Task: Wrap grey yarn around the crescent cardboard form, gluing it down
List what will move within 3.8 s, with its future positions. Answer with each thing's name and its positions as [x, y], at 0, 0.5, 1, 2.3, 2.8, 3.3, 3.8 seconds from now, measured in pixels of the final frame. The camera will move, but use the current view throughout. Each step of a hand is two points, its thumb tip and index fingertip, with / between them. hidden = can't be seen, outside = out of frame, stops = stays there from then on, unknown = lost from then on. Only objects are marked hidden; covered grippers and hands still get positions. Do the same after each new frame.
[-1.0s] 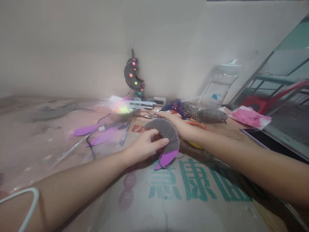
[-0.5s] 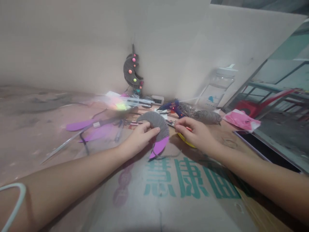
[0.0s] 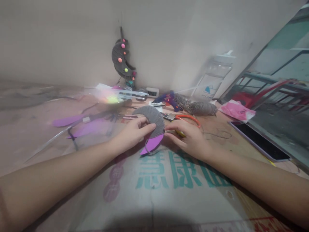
purple crescent form wrapped in grey yarn: [156, 121] [157, 121] [156, 120] [157, 119] [157, 121] [159, 121] [162, 124]
left hand: [158, 125]/[154, 131] [159, 127]/[153, 134] [159, 126]/[154, 133] [160, 126]/[153, 133] [160, 127]/[156, 132] [162, 130]/[158, 134] [161, 136]/[151, 141]
right hand: [166, 134]/[164, 131] [166, 135]/[163, 134] [168, 134]/[164, 134] [171, 132]/[166, 134] [176, 124]/[170, 125] [173, 123]/[168, 121] [134, 121]/[132, 117]

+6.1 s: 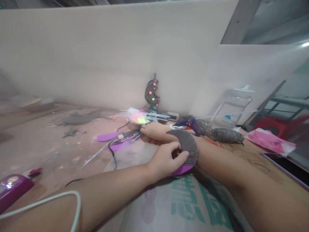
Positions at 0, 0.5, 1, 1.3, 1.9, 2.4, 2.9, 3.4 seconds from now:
purple crescent form wrapped in grey yarn: [189, 144] [188, 141] [179, 136] [176, 136] [177, 136] [176, 140] [174, 138] [172, 135]
blue hot glue gun: [187, 122] [187, 122] [187, 122] [187, 122] [187, 122] [186, 123] [212, 125] [211, 155]
left hand: [188, 153]/[180, 158] [188, 152]/[180, 158] [181, 141]/[173, 150] [179, 139]/[172, 148] [175, 138]/[173, 150] [179, 140]/[170, 148] [174, 137]/[170, 150] [172, 134]/[169, 146]

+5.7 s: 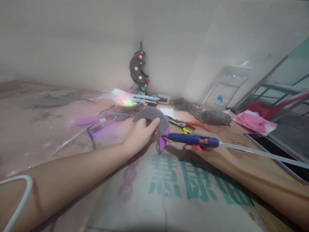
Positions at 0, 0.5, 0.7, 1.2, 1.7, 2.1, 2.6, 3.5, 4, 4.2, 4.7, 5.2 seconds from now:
blue hot glue gun: [195, 140] [195, 138] [196, 137] [196, 135] [197, 132] [197, 131] [205, 110] [178, 105] stops
loose grey yarn strand: [168, 153] [168, 153] [168, 153] [168, 153] [168, 153] [168, 153] [168, 153] [168, 153] [168, 153] [170, 154] [174, 151] [171, 152]

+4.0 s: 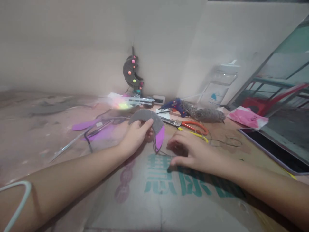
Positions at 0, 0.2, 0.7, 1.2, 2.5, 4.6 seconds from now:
loose grey yarn strand: [165, 154] [163, 154] [169, 151] [166, 151] [169, 150] [169, 137]
right hand: [168, 159]/[171, 149] [170, 152]/[171, 155] [178, 154]/[172, 144] [175, 157]/[173, 158] [176, 152]/[178, 156] [200, 139]/[197, 142]

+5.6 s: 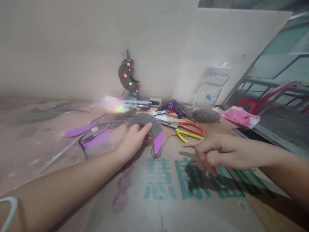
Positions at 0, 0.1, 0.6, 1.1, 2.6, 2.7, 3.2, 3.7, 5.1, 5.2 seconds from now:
purple crescent form wrapped in grey yarn: [154, 123] [154, 123] [154, 123] [150, 120] [153, 122] [153, 121] [153, 121] [156, 126] [160, 128] [160, 127]
loose grey yarn strand: [167, 139] [167, 139] [167, 139] [159, 154] [162, 154] [162, 153] [163, 142] [166, 140] [171, 136] [170, 138]
left hand: [154, 123]/[149, 133] [154, 123]/[149, 133] [154, 123]/[149, 133] [148, 120]/[148, 129] [152, 122]/[149, 132] [151, 122]/[150, 132] [152, 122]/[149, 132] [156, 126]/[155, 136] [159, 129]/[157, 140] [159, 128]/[157, 139]
right hand: [199, 161]/[210, 172] [195, 162]/[199, 170] [192, 160]/[200, 169] [164, 158]/[161, 158] [168, 152]/[170, 146] [166, 155]/[172, 149] [169, 145]/[169, 145] [171, 136]/[171, 140] [173, 134]/[168, 137] [171, 136]/[168, 137]

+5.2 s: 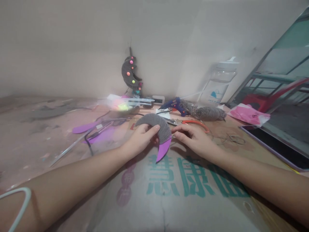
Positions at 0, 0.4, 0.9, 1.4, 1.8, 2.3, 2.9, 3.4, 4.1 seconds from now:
purple crescent form wrapped in grey yarn: [162, 125] [162, 127] [165, 126] [167, 121] [166, 120] [166, 121] [167, 122] [166, 122] [164, 124]
left hand: [162, 126]/[159, 137] [163, 127]/[160, 139] [166, 129]/[159, 138] [167, 143]/[171, 133] [165, 142]/[167, 131] [165, 143]/[167, 133] [165, 146]/[168, 135] [167, 141]/[167, 136] [164, 138]/[164, 134]
right hand: [174, 134]/[171, 134] [173, 135]/[173, 137] [171, 134]/[173, 139] [174, 129]/[178, 136] [175, 130]/[175, 133] [174, 133]/[174, 135] [174, 133]/[175, 136] [173, 134]/[173, 137] [174, 133]/[172, 134]

